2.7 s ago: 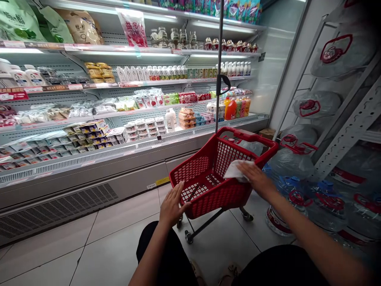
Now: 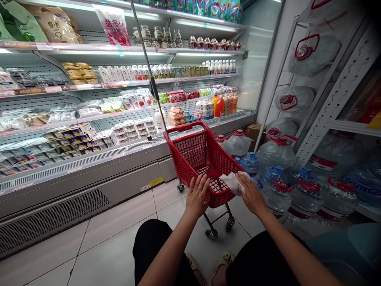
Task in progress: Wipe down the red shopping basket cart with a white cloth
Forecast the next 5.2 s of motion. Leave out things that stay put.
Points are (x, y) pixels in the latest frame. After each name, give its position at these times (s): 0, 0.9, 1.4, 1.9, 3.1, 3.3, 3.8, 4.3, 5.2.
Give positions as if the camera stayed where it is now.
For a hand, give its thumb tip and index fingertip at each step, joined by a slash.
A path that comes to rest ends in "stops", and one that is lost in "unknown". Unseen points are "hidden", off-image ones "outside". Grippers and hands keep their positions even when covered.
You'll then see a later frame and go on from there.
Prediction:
red shopping basket cart: (204, 167) (197, 173) (195, 172) (196, 172) (198, 172) (196, 171) (196, 171) (198, 168) (195, 170)
white cloth: (233, 182) (235, 183) (201, 178) (227, 176) (202, 177) (195, 176) (206, 176) (201, 176) (225, 165)
left hand: (208, 199)/(211, 180) (183, 186)/(188, 168) (191, 190)/(193, 172) (184, 178)/(183, 165) (190, 181)/(188, 166) (191, 182)/(188, 168) (185, 183)/(185, 167) (189, 184)/(188, 168) (188, 184)/(189, 167)
right hand: (239, 187)/(236, 174) (235, 185)/(231, 176) (202, 186)/(197, 172) (226, 180)/(223, 167) (206, 179)/(205, 167) (196, 178)/(197, 166) (215, 184)/(206, 172) (202, 180)/(195, 167) (226, 176)/(229, 160)

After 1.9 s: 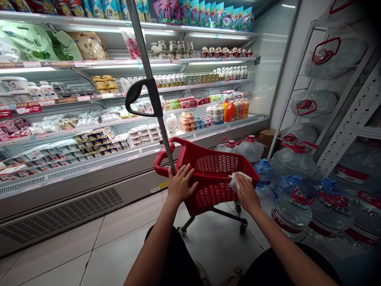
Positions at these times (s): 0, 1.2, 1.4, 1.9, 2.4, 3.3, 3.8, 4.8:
white cloth: (238, 182) (212, 181) (206, 180) (217, 181) (212, 181) (236, 170) (212, 183) (233, 184)
left hand: (195, 181)/(195, 169) (201, 185)/(200, 169) (202, 185)/(199, 171) (196, 186)/(196, 170) (200, 188)/(200, 172) (199, 187)/(200, 171) (195, 187)/(198, 169) (195, 183)/(196, 172)
right hand: (237, 186)/(234, 173) (217, 184)/(216, 172) (207, 182)/(207, 170) (226, 189)/(217, 176) (212, 184)/(206, 170) (238, 181)/(241, 166) (211, 189)/(205, 175) (229, 187)/(225, 173)

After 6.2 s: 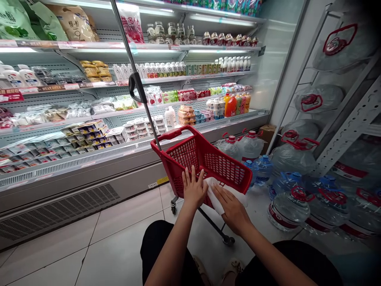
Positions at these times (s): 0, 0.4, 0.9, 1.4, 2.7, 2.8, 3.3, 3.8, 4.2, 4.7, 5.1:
red shopping basket cart: (199, 168) (200, 167) (203, 169) (202, 171) (206, 169) (205, 168) (205, 167) (209, 170) (210, 171) (212, 175) (215, 173)
white cloth: (221, 195) (225, 205) (242, 190) (218, 215) (219, 189) (215, 198) (215, 178) (200, 199) (228, 175) (243, 170) (233, 177)
left hand: (206, 183)/(204, 170) (202, 182)/(202, 171) (204, 181)/(202, 170) (204, 185)/(195, 174) (193, 188)/(190, 174) (198, 188)/(196, 175) (200, 191)/(196, 176) (193, 192)/(186, 178) (185, 191)/(182, 177) (191, 193)/(190, 180) (227, 191)/(223, 174)
right hand: (225, 206)/(213, 187) (235, 216)/(220, 205) (247, 200)/(235, 188) (223, 227)/(209, 209) (225, 198)/(216, 185) (219, 209)/(208, 195) (219, 187)/(210, 177) (202, 211)/(192, 199) (226, 188)/(221, 176) (247, 184)/(239, 168) (235, 188)/(227, 173)

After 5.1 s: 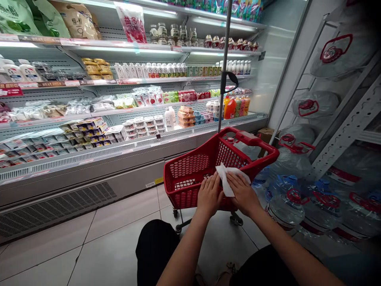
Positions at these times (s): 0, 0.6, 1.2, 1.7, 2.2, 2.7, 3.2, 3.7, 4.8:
red shopping basket cart: (213, 173) (214, 173) (213, 170) (212, 168) (208, 167) (204, 165) stops
white cloth: (230, 178) (239, 176) (226, 174) (236, 161) (209, 180) (216, 165) (218, 193) (228, 180) (231, 194)
left hand: (224, 191)/(221, 175) (225, 194)/(224, 176) (206, 196)/(206, 180) (202, 198)/(199, 181) (195, 204)/(193, 185) (201, 203)/(195, 183) (205, 203)/(201, 180) (206, 197)/(203, 179) (219, 196)/(215, 177)
right hand: (232, 189)/(224, 173) (243, 188)/(236, 173) (228, 187)/(225, 171) (236, 174)/(234, 159) (215, 192)/(208, 178) (218, 178)/(214, 164) (226, 210)/(216, 194) (231, 192)/(227, 177) (225, 205)/(234, 187)

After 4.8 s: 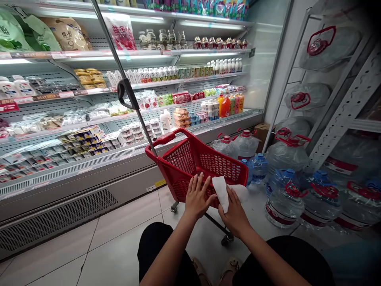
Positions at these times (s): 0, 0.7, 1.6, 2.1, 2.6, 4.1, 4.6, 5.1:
red shopping basket cart: (198, 168) (197, 170) (198, 173) (205, 174) (219, 172) (202, 171) (199, 169) (193, 173)
white cloth: (226, 192) (219, 177) (206, 175) (247, 180) (201, 175) (237, 199) (223, 200) (204, 206)
left hand: (214, 195)/(210, 177) (200, 186)/(198, 170) (185, 187)/(186, 171) (184, 179)/(180, 165) (188, 180)/(192, 163) (202, 186)/(194, 173) (215, 211)/(212, 193) (180, 200)/(170, 186)
right hand: (222, 204)/(228, 186) (216, 190)/(219, 174) (204, 182)/(203, 170) (240, 187)/(246, 173) (196, 186)/(197, 168) (239, 208)/(235, 191) (223, 212)/(221, 192) (212, 221)/(198, 206)

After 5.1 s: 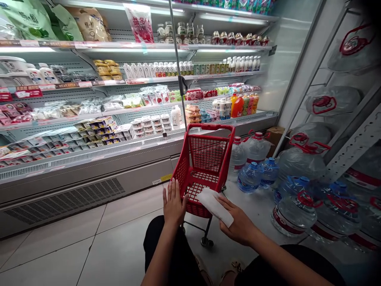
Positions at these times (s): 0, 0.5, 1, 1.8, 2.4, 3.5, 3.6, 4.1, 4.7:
red shopping basket cart: (204, 170) (207, 167) (218, 166) (231, 167) (230, 172) (210, 178) (209, 178) (205, 177) (208, 173)
white cloth: (214, 204) (214, 186) (204, 194) (227, 184) (267, 165) (279, 169) (278, 163) (264, 162) (252, 161)
left hand: (189, 195)/(181, 181) (191, 191)/(187, 178) (200, 193)/(193, 177) (215, 196)/(209, 181) (194, 187)/(191, 173) (244, 194)/(245, 176) (243, 197)/(245, 178) (247, 191)/(243, 168) (196, 190)/(195, 177)
right hand: (221, 219)/(208, 203) (217, 196)/(212, 177) (208, 203)/(196, 189) (223, 198)/(215, 181) (254, 181)/(249, 165) (284, 180)/(273, 167) (286, 169)/(275, 165) (257, 174)/(250, 161) (241, 175)/(238, 157)

